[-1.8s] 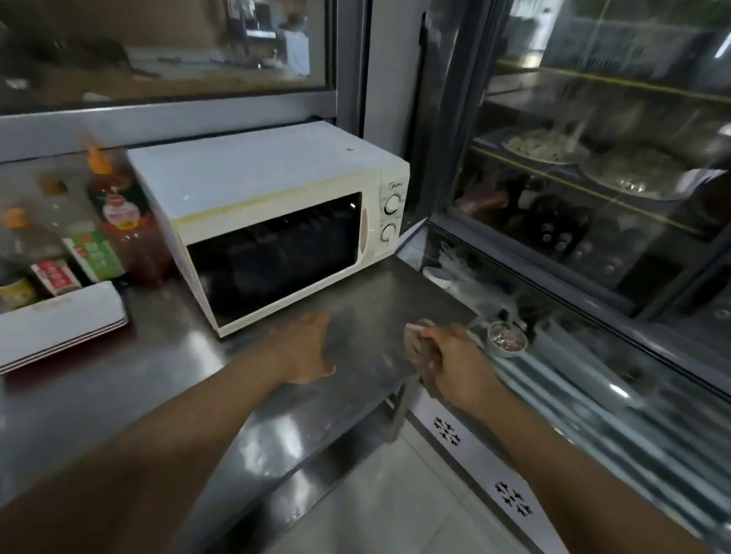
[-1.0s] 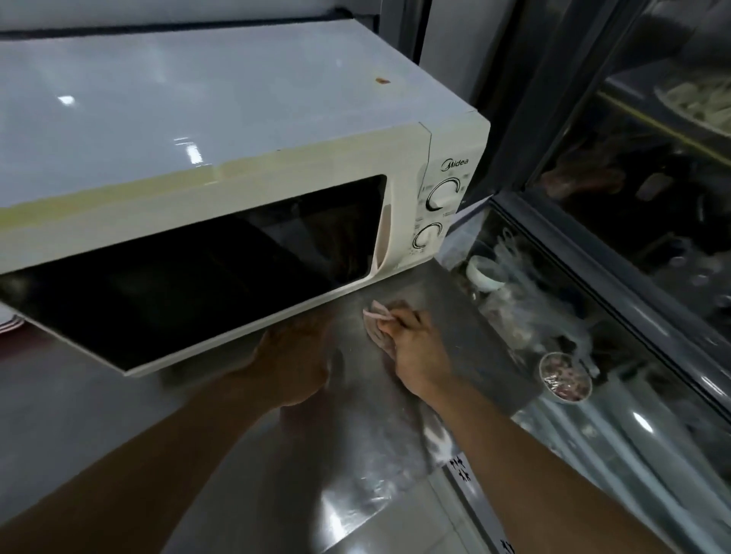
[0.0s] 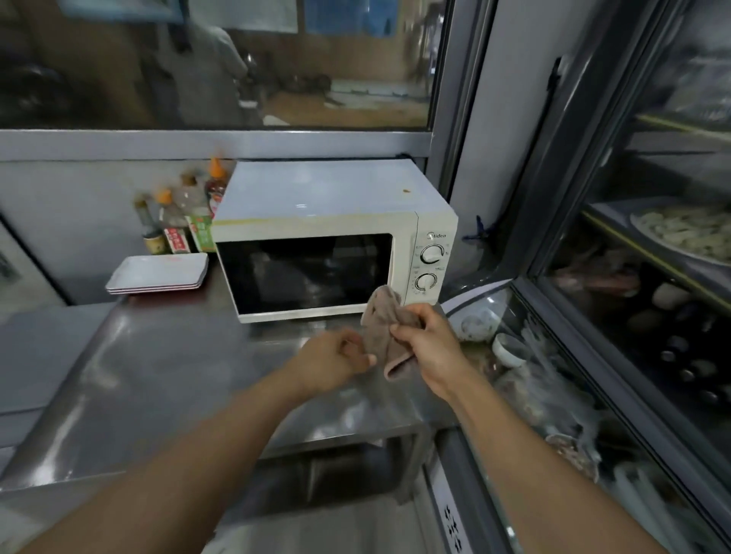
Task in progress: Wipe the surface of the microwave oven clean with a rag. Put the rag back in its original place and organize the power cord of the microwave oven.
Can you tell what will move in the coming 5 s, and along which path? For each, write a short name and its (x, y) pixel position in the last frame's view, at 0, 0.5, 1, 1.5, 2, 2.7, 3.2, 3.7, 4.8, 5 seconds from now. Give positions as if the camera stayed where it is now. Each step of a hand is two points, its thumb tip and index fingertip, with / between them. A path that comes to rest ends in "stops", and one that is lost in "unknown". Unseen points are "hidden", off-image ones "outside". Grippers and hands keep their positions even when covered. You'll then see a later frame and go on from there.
brown cloth rag: (387, 331) (286, 391) (283, 424) (386, 457) (427, 524) (388, 519) (370, 478) (365, 469) (390, 488) (390, 488)
left hand: (375, 359)/(366, 351) (265, 354)/(254, 362) (256, 359)/(271, 371) (349, 419)/(340, 416) (398, 530)/(401, 510) (369, 526)/(365, 509) (357, 484)/(351, 473) (353, 490)/(354, 473) (389, 531)/(384, 491) (405, 527)/(405, 490)
right hand: (391, 331)/(393, 314) (313, 369)/(315, 361) (293, 477)/(293, 433) (421, 481)/(413, 458) (458, 517)/(455, 492) (410, 531)/(407, 502) (385, 485)/(387, 461) (378, 489)/(379, 463) (438, 539)/(436, 499) (459, 537)/(455, 492)

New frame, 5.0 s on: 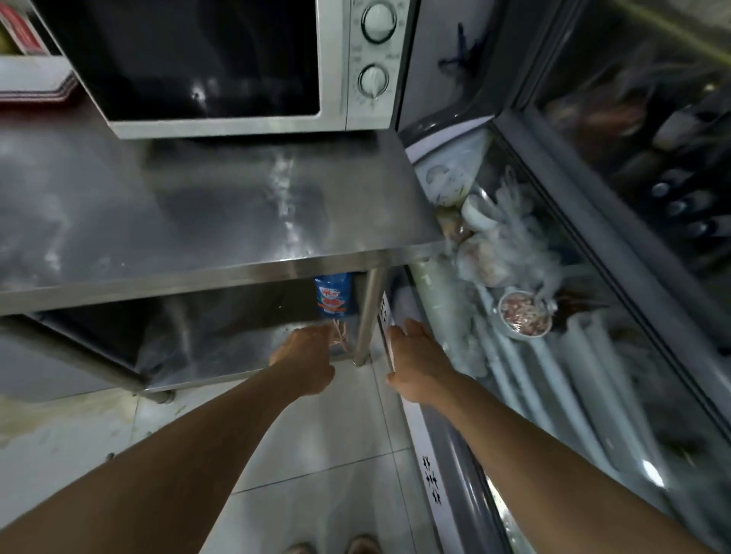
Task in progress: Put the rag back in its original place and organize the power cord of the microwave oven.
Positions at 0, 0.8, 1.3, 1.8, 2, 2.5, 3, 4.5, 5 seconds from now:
left hand: (329, 362)/(333, 329) (300, 172)/(311, 107) outside outside outside outside outside outside outside
right hand: (387, 367)/(389, 327) (405, 193)/(432, 108) (445, 22)/outside outside outside outside outside (418, 9)/(425, 16) outside

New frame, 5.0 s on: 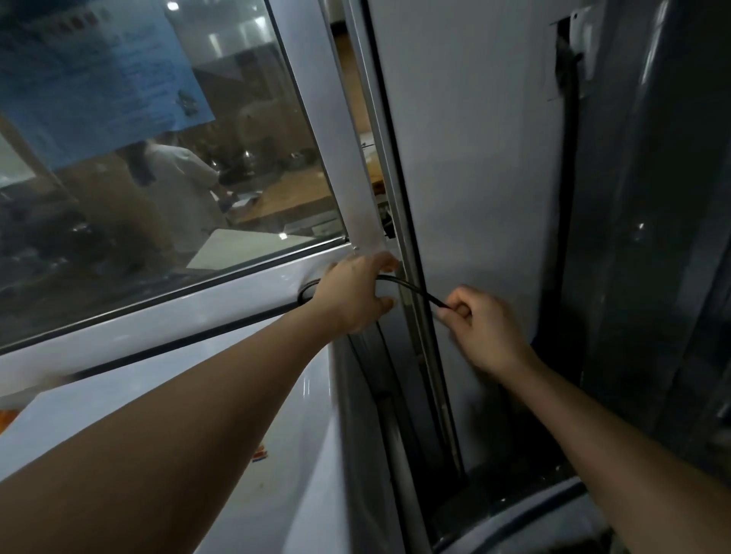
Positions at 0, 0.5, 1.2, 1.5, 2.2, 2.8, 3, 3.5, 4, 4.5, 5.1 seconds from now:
black microwave power cord: (413, 288) (414, 287) (454, 225) (463, 192) outside outside outside outside outside (402, 84) (395, 210)
left hand: (395, 296)/(398, 259) (386, 269)/(391, 267) (382, 210)/(394, 201) (417, 160)/(426, 165) (295, 49)/(324, 60) (550, 240)/(527, 171) (548, 255)/(551, 228) (371, 214)/(328, 171) (377, 202)/(369, 193) (363, 202)/(357, 196) (344, 248)/(347, 242)
right hand: (436, 308)/(450, 319) (425, 315)/(428, 310) (470, 274)/(483, 294) (466, 221)/(481, 237) (601, 83)/(609, 96) outside outside outside outside (459, 121)/(460, 77) (507, 195)/(487, 206)

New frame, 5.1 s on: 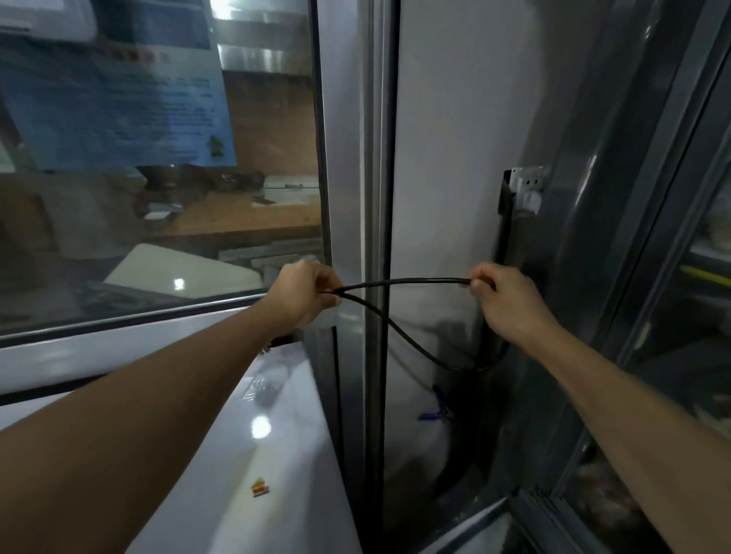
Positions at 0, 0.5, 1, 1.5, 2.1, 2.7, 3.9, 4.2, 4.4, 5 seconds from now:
black microwave power cord: (405, 281) (360, 309) (342, 333) (348, 326) (345, 311) (327, 312) (313, 332) (313, 337) (315, 335) (320, 336)
left hand: (340, 299)/(341, 293) (329, 307)/(331, 300) (321, 312)/(324, 307) (324, 315)/(326, 311) (280, 317)/(285, 313) (256, 326)/(263, 318) (256, 327)/(264, 322) (257, 331)/(265, 326) stops
right hand: (475, 281)/(459, 285) (386, 293)/(375, 299) (338, 345)/(365, 318) (333, 339)/(352, 344) (353, 329)/(369, 340) (344, 331)/(355, 349) (324, 366)/(318, 381) (336, 385)/(327, 393) (332, 390)/(328, 381) (342, 390)/(345, 355)

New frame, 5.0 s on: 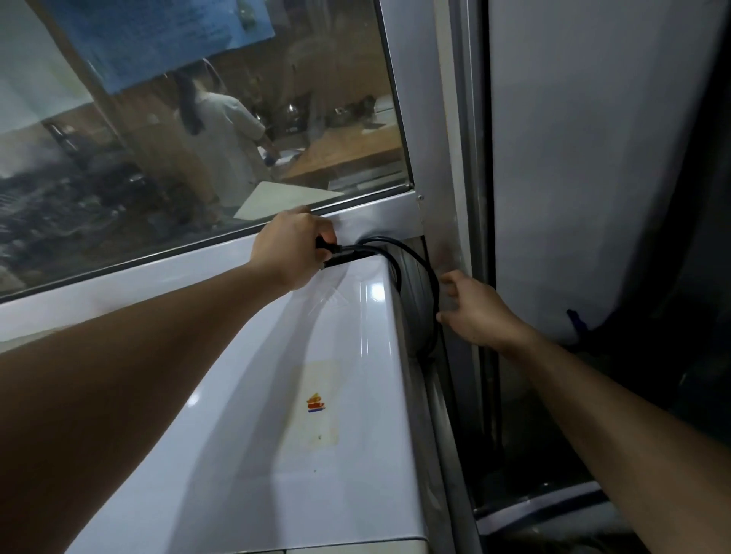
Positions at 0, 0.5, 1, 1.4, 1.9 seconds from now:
black microwave power cord: (402, 248) (396, 246) (392, 244) stops
left hand: (328, 247)/(336, 240) (326, 251)/(328, 237) (318, 259)/(320, 251) (308, 263)/(318, 251) (306, 268)/(311, 244)
right hand: (434, 311)/(439, 272) (423, 288)/(430, 247) (417, 285)/(424, 242) (411, 284)/(417, 236) (416, 284)/(418, 233)

